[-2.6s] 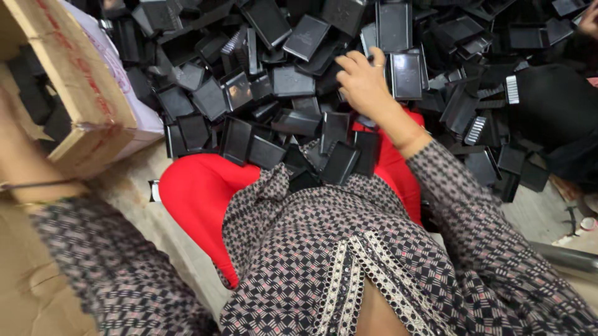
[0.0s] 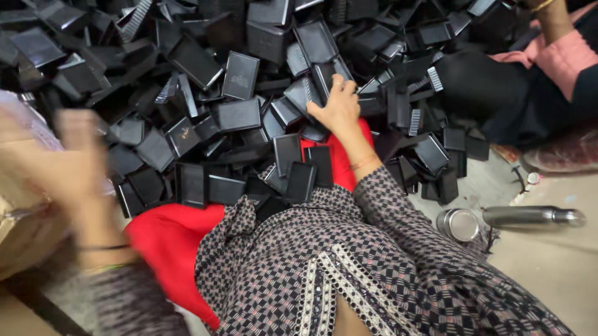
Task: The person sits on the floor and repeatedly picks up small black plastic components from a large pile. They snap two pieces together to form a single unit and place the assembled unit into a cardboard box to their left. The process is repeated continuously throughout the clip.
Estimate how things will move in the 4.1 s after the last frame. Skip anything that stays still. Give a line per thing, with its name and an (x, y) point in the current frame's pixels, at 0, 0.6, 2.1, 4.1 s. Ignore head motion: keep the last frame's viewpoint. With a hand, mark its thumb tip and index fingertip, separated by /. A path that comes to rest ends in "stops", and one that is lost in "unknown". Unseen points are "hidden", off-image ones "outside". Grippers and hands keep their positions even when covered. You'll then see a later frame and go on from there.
black plastic case half: (328, 80) (253, 116) hidden hidden
left hand: (123, 111)/(91, 100) (205, 106)/(228, 91) (214, 112)/(218, 117) (14, 135)/outside
right hand: (312, 107)/(338, 78) (267, 141)/(271, 118) (271, 86)/(269, 73) (322, 55)/(331, 48)

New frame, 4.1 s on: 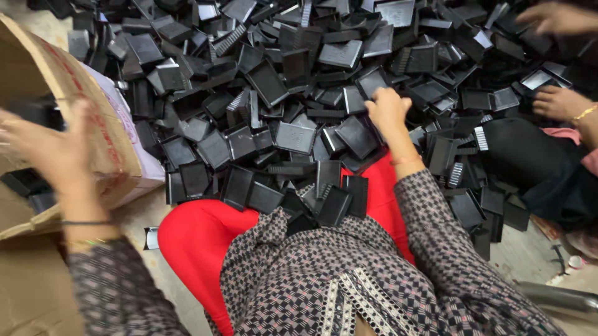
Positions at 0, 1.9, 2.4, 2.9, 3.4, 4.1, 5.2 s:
black plastic case half: (356, 136) (354, 131) (254, 157) (266, 158) (273, 181) (303, 153) (282, 154)
ribbed black plastic case half: (295, 137) (295, 137) (295, 165) (272, 150) (274, 175) (304, 149) (288, 153)
left hand: (102, 117)/(1, 98) (77, 119)/(46, 123) (223, 134)/(237, 116) (241, 135)/(264, 129) (263, 167)/(243, 166) (263, 166)/(273, 158) (253, 134)/(274, 124)
right hand: (364, 101)/(373, 97) (349, 150)/(358, 122) (290, 153)/(291, 139) (281, 160)/(279, 143) (288, 190)/(284, 173) (307, 161)/(322, 128) (287, 172)/(287, 143)

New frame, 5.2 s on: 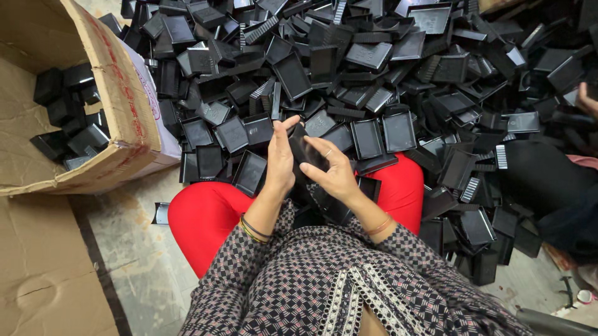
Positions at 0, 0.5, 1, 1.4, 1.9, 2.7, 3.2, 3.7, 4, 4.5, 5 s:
black plastic case half: (301, 149) (280, 160) hidden hidden hidden hidden hidden hidden hidden hidden hidden
ribbed black plastic case half: (308, 149) (281, 155) hidden hidden hidden hidden hidden hidden hidden hidden hidden
black plastic case half: (367, 138) (367, 138) (368, 131) (280, 160) (293, 180) (289, 159) (175, 128) hidden hidden hidden hidden
ribbed black plastic case half: (338, 139) (338, 139) (338, 139) (323, 149) (316, 143) (292, 156) (183, 124) hidden hidden hidden hidden
black plastic case half: hidden hidden hidden hidden hidden hidden hidden (292, 158) (244, 159) (286, 182) (272, 163)
ribbed black plastic case half: (292, 77) (292, 77) (292, 77) (292, 77) (292, 77) (292, 77) (292, 77) (292, 77) (290, 75) (295, 142) (280, 156)
left hand: (276, 126)/(296, 119) (283, 148)/(274, 123) (84, 69)/(45, 41) (263, 141)/(260, 129) (298, 142)/(302, 145) (248, 124)/(280, 122) (194, 137)/(155, 138) (265, 143)/(282, 154) (244, 149)/(229, 137) (284, 141)/(288, 142) (240, 133)/(271, 127)
right hand: (304, 167)/(308, 139) (297, 165)/(292, 155) (357, 140)/(364, 139) (308, 146)/(308, 146) (327, 136)/(323, 117) (292, 178)/(294, 145) (304, 141)/(302, 129) (308, 167)/(308, 164) (280, 91)/(286, 79) (319, 148)/(315, 130) (288, 182)/(288, 153)

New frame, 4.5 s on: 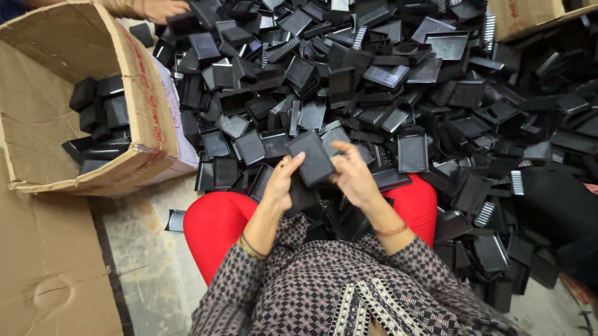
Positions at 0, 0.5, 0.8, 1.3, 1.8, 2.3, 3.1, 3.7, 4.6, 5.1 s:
black plastic case half: (299, 194) (286, 175) (293, 182) (305, 182) (73, 101) hidden hidden hidden hidden hidden
ribbed black plastic case half: (311, 157) (295, 169) (315, 158) (309, 177) (76, 100) hidden hidden hidden hidden hidden
black plastic case half: hidden (335, 141) (335, 141) (335, 141) (334, 132) (259, 168) (316, 163) (299, 180) hidden hidden
ribbed black plastic case half: (312, 115) (312, 115) (312, 115) (312, 115) (312, 115) (308, 120) (334, 147) (299, 174) hidden hidden
black plastic case half: hidden hidden hidden hidden hidden hidden (308, 125) (308, 125) (283, 164) (281, 218)
left hand: (300, 155)/(304, 156) (258, 144)/(287, 140) (263, 146)/(295, 141) (282, 153)/(293, 162) (96, 87)/(32, 88) (253, 152)/(246, 145) (285, 133)/(311, 128) (303, 170)/(298, 145) (282, 151)/(276, 133) (266, 180)/(289, 185)
right hand: (334, 163)/(331, 146) (302, 194)/(303, 167) (319, 180)/(322, 154) (313, 198)/(320, 181) (314, 133)/(325, 136) (293, 123)/(300, 112) (334, 166)/(339, 139) (314, 187)/(307, 177) (295, 154)/(303, 155) (298, 148)/(295, 150)

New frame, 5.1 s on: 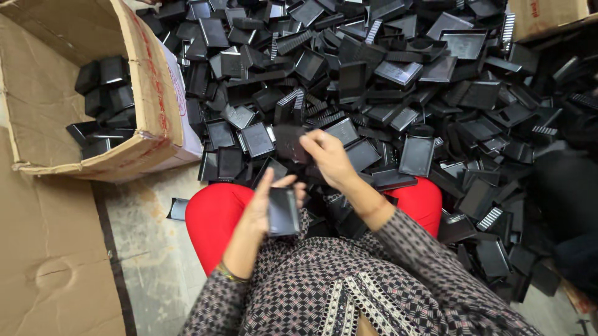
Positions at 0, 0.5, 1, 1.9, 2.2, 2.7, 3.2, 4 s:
black plastic case half: (283, 211) (300, 159) (299, 159) hidden hidden hidden hidden hidden
ribbed black plastic case half: (292, 143) (310, 141) (301, 152) hidden hidden hidden hidden hidden
black plastic case half: hidden hidden hidden (333, 137) (330, 125) (288, 171) (306, 142) (293, 152)
ribbed black plastic case half: hidden hidden hidden hidden hidden (349, 156) (326, 154) (288, 145)
left hand: (270, 172)/(293, 178) (273, 118)/(309, 122) (295, 134)/(286, 144) (318, 150)/(315, 146) (316, 152)/(301, 142) (278, 145)/(281, 137) (311, 141)/(315, 128) (295, 149)/(285, 118)
right hand: (304, 141)/(301, 143) (316, 147)/(316, 128) (311, 176)/(312, 162) (340, 145)/(333, 121) (329, 142)/(330, 129) (368, 161)/(344, 137) (315, 165)/(330, 142) (302, 166)/(310, 140)

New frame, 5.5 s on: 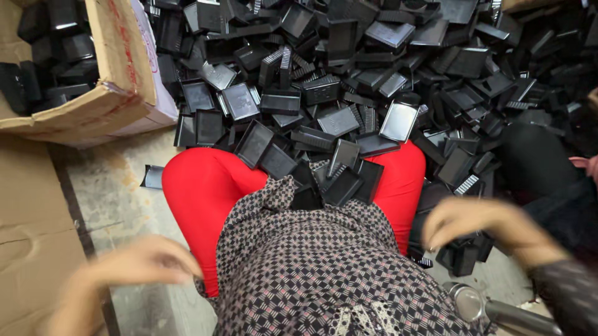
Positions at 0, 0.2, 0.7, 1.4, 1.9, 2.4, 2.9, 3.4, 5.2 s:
ribbed black plastic case half: (314, 139) (314, 139) (314, 139) (314, 139) (314, 139) (309, 138) (286, 161) (347, 138) hidden
left hand: (190, 265)/(180, 249) (216, 286)/(207, 277) (233, 278)/(225, 274) (286, 252)/(279, 248) outside outside (290, 157)/(270, 126) (245, 56)/(240, 50) unknown
right hand: (433, 245)/(426, 243) (425, 307)/(422, 309) (416, 298)/(413, 300) (349, 228)/(354, 221) (358, 128)/(366, 120) (316, 148)/(319, 136) (316, 182)/(320, 162) (350, 142)/(348, 129) (342, 135)/(332, 107)

